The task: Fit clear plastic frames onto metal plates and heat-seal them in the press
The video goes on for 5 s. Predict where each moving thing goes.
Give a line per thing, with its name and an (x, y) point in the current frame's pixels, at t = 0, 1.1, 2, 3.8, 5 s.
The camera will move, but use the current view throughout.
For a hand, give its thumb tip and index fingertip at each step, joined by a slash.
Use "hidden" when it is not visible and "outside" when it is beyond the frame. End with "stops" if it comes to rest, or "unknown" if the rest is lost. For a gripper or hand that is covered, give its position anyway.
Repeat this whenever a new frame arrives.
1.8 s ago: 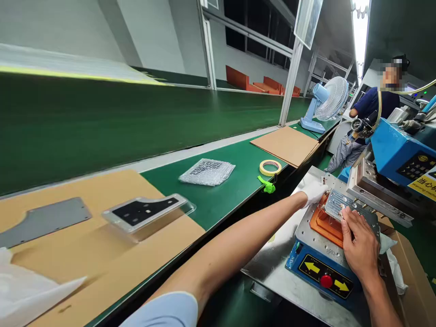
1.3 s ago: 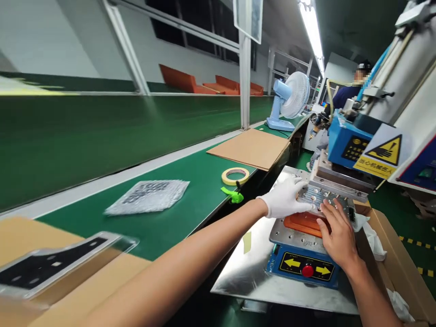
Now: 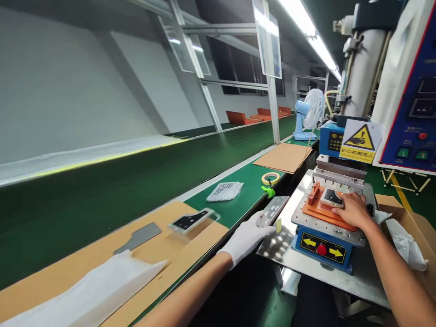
perforated metal plate: (271, 212) (279, 231) (264, 235) stops
clear plastic housing with black plate: (334, 199) (289, 290) outside outside outside
left hand: (273, 230)/(267, 217) (269, 239)/(272, 226) outside outside outside
right hand: (335, 206)/(338, 195) (306, 315)/(301, 285) outside outside outside

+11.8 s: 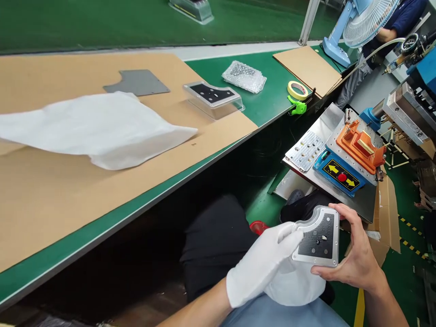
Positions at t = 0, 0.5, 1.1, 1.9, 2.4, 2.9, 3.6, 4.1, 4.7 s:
clear plastic housing with black plate: (317, 238) (322, 237) (323, 242) (328, 251) (340, 250) (341, 237) (369, 145) (363, 147) (370, 148)
white wiping cloth: (296, 283) (304, 281) (306, 292) (321, 321) (341, 319) (326, 247) (317, 208) (317, 208) (319, 231)
left hand: (308, 229)/(307, 241) (313, 228)/(307, 248) (315, 234)/(312, 248) (323, 247)/(323, 251) (346, 279)/(330, 234) (326, 258)/(335, 219) (312, 198)/(310, 201) unknown
right hand: (312, 264)/(335, 208) (316, 268)/(338, 207) (318, 277)/(338, 211) (324, 272)/(340, 219) (341, 287)/(354, 221) (349, 254)/(351, 210) (369, 152)/(376, 144) (366, 159)/(369, 149) (322, 224)/(318, 221)

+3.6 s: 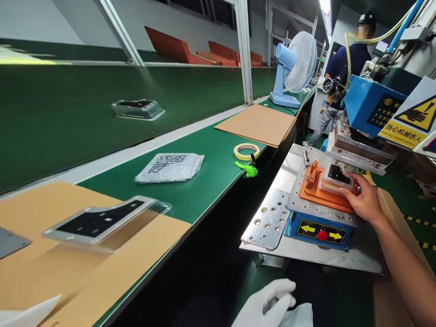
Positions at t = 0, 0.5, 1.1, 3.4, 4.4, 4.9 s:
perforated metal plate: (269, 219) (269, 219) (269, 219) (335, 183) (339, 183) (345, 183)
white wiping cloth: (298, 317) (298, 317) outside (361, 236) (359, 237) (363, 239)
right hand: (341, 188)/(345, 175) (343, 197)/(340, 183) outside/(311, 323) (349, 210)/(352, 191) (351, 209)/(351, 191) (354, 207)/(354, 188)

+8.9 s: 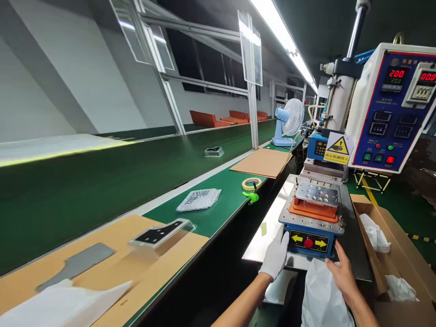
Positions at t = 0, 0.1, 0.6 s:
white wiping cloth: (324, 295) (330, 302) outside
right hand: (327, 255)/(333, 239) (330, 256)/(335, 240) (331, 293)/(327, 289)

